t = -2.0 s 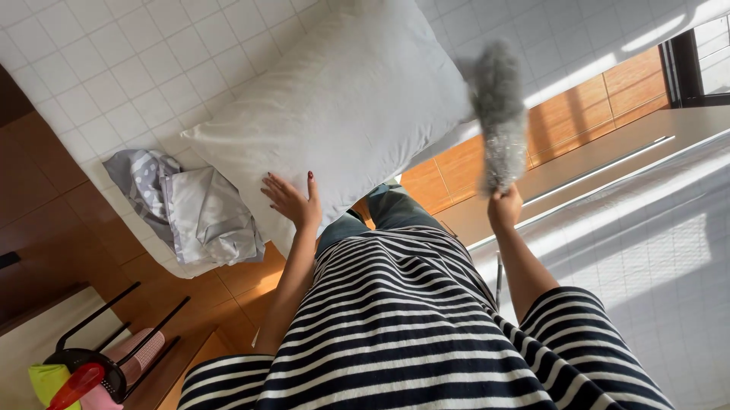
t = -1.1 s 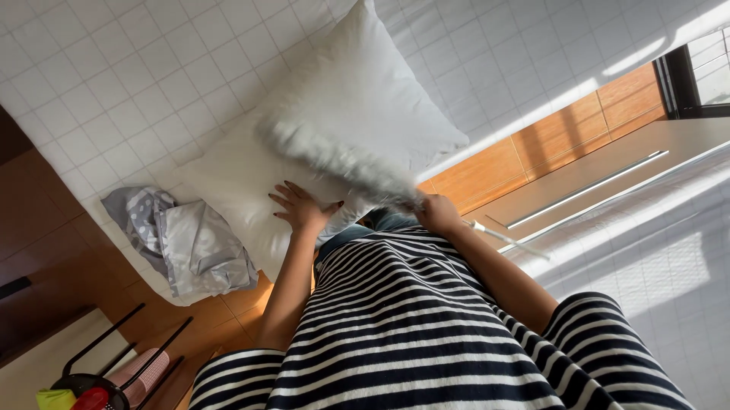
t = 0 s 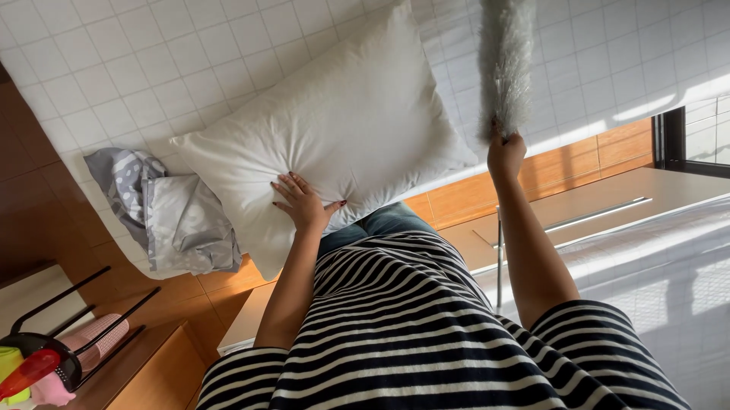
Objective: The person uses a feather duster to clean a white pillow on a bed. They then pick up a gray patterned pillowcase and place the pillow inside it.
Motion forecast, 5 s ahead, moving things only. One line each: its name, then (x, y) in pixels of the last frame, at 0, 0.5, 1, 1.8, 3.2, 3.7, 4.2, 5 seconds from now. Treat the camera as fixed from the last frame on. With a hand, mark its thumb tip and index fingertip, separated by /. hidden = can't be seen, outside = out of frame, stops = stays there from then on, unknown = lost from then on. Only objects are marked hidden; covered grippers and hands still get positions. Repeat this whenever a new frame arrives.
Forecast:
white pillow: (328, 139) (315, 143) (347, 133) (383, 127) (343, 143) (297, 148) (312, 144) (335, 138)
gray feather duster: (506, 66) (458, 75) (310, 191) (341, 265) (238, 228) (292, 201) (289, 196) (280, 212)
left hand: (343, 203)/(289, 173) (338, 206)/(284, 177) (307, 249)/(275, 241) (307, 270)/(304, 263) (266, 236)/(279, 240) (215, 220)/(242, 213) (208, 218)/(236, 207) (235, 229)/(251, 220)
right hand: (499, 131)/(499, 139) (472, 137)/(477, 152) (380, 227)/(376, 208) (390, 256)/(389, 252) (300, 291)/(311, 284) (352, 254)/(355, 254) (352, 260)/(354, 252) (349, 263)/(351, 257)

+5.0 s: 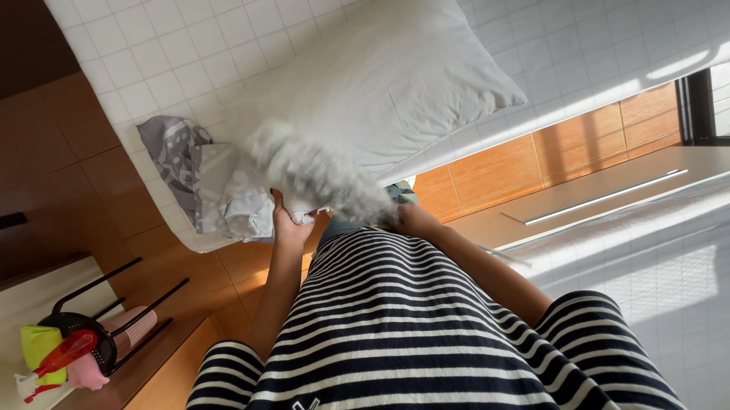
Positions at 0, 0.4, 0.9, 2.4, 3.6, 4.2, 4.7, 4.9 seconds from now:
white pillow: (376, 97) (349, 110) (369, 104) (380, 105) (369, 110) (353, 96) (403, 19) outside
gray feather duster: (322, 173) (484, 86) (307, 222) (308, 147) (281, 144) (510, 130) (530, 166) (536, 166)
left hand: (277, 191)/(292, 183) (280, 197)/(303, 195) (299, 217)/(312, 224) (314, 213)/(301, 205) (290, 215)/(300, 219) (280, 158)/(288, 154) outside outside
right hand: (393, 223)/(393, 218) (493, 146)/(495, 161) (385, 213)/(384, 210) (395, 189)/(403, 190) (375, 194)/(370, 183) (489, 196)/(487, 212) (496, 214)/(493, 221) (495, 213)/(492, 223)

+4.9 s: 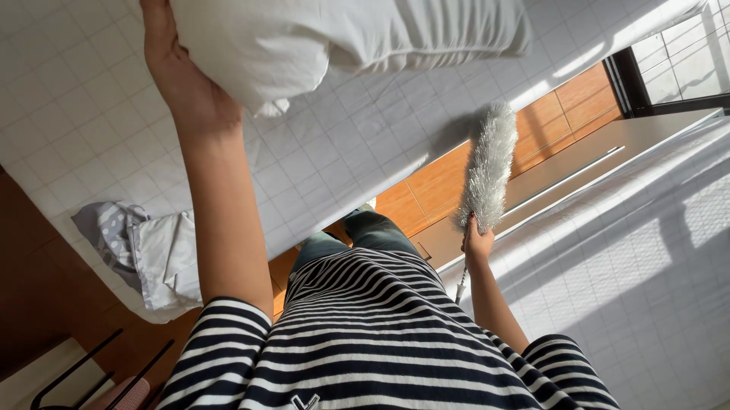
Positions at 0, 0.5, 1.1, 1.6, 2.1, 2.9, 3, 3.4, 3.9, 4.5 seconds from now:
white pillow: (336, 34) (357, 5) stops
gray feather duster: (489, 167) (489, 142) (434, 108) (285, 166) (199, 198) (216, 83) (193, 61) stops
gray patterned pillowcase: (108, 236) (108, 236) (108, 236) (108, 236) (135, 279) (18, 216) (5, 198) (112, 134) (261, 163) (195, 152)
folded light gray pillowcase: (167, 262) (167, 262) (167, 262) (176, 212) (82, 333) (88, 243) (86, 224) (196, 161) (330, 180) (304, 104)
left hand: outside (307, 120)/(310, 123) (272, 242)/(255, 230) (217, 238)/(158, 244) (159, 345)/(143, 361) (194, 261)/(168, 270) (199, 246)/(161, 256) (248, 212)/(219, 188) (284, 183)/(282, 183) (216, 180)/(230, 171)
right hand: (472, 214)/(471, 224) (475, 209)/(478, 205) (429, 195)/(426, 191) (386, 227)/(378, 200) (314, 230)/(309, 229) (282, 152)/(285, 116) (273, 160)/(270, 125) (292, 166)/(285, 167) (374, 180)/(367, 175) (353, 119)/(375, 120)

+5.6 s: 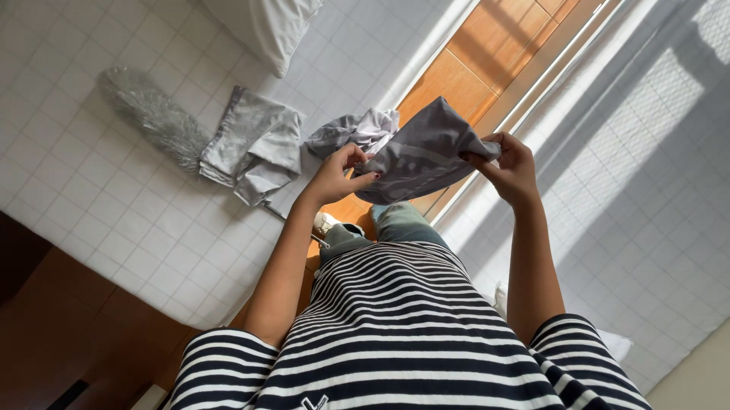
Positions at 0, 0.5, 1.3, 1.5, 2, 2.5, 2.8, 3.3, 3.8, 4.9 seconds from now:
gray patterned pillowcase: (422, 154) (457, 188) (450, 152) (535, 153) (566, 102) (490, 166) (527, 94) (536, 71) (491, 124) (331, 170)
left hand: (374, 180)/(362, 170) (470, 210)/(491, 146) (420, 111)/(419, 113) (452, 160)/(443, 150) (449, 106)/(484, 83) (417, 132)/(434, 117) (452, 32)/(460, 18) (435, 96)/(411, 64) (452, 155)/(437, 105) (182, 325)/(132, 326)
right hand: (469, 159)/(477, 147) (482, 214)/(471, 183) (525, 154)/(522, 147) (598, 132)/(585, 134) (601, 134)/(614, 114) (570, 197)/(562, 179) (645, 116)/(663, 60) (646, 76)/(635, 56) (517, 124)/(504, 114) (460, 46)/(428, 36)

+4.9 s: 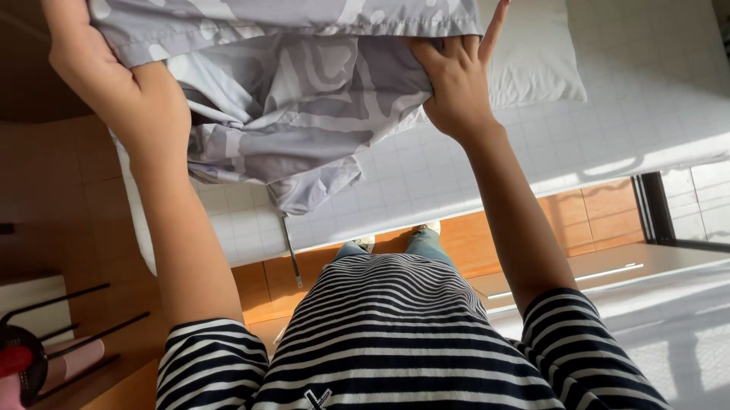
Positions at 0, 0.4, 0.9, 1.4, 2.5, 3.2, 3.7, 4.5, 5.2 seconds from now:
white pillow: (513, 57) (513, 57) (513, 57) (420, 27) (404, 162) (395, 151) (356, 154) (352, 149) (411, 160)
gray patterned pillowcase: (297, 91) (348, 145) (336, 174) (342, 187) (297, 154) (287, 150) (269, 135) (301, 116) (363, 101)
left hand: (119, 23)/outside (318, 185)/(297, 165) (355, 227)/(348, 215) (362, 246)/(355, 236) (279, 123)/(285, 120) (287, 197)/(293, 205) (248, 126)/(261, 127) (352, 121)/(369, 115) (309, 160)/(311, 138)
right hand: (425, 69)/(406, 41) (438, 141)/(422, 131) (434, 161)/(426, 146) (422, 116)/(419, 68) (413, 218)/(409, 207) (379, 143)/(395, 106) (392, 139)/(401, 147) (388, 153)/(389, 152) (453, 131)/(447, 136)

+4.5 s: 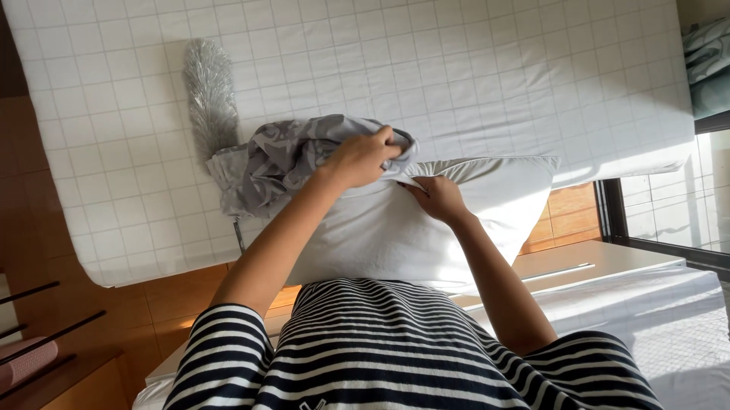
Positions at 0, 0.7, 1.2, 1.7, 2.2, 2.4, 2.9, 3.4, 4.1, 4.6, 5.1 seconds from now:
white pillow: (416, 222) (452, 217) (460, 207) (450, 179) (459, 184) (454, 178) (468, 207) (447, 203) (439, 221) (450, 212) (448, 209)
gray patterned pillowcase: (325, 154) (383, 133) (379, 151) (360, 122) (357, 132) (353, 129) (364, 156) (334, 183) (336, 194) (331, 162) (340, 113)
left hand: (379, 161)/(397, 155) (323, 193)/(327, 171) (307, 247)/(314, 224) (325, 222)/(318, 201) (347, 227)/(340, 203) (338, 215)/(325, 201) (414, 233)/(413, 237) (388, 240)/(373, 251) (356, 230)/(352, 236) (330, 185)/(327, 156) (357, 146)/(342, 138)
right hand: (409, 189)/(409, 188) (474, 168)/(466, 172) (480, 150)/(473, 158) (411, 189)/(421, 162) (381, 199)/(387, 167) (386, 188)/(388, 173) (405, 178)/(405, 170) (388, 209)/(386, 186) (415, 183)/(433, 160) (420, 171)/(422, 174) (406, 208)/(408, 206)

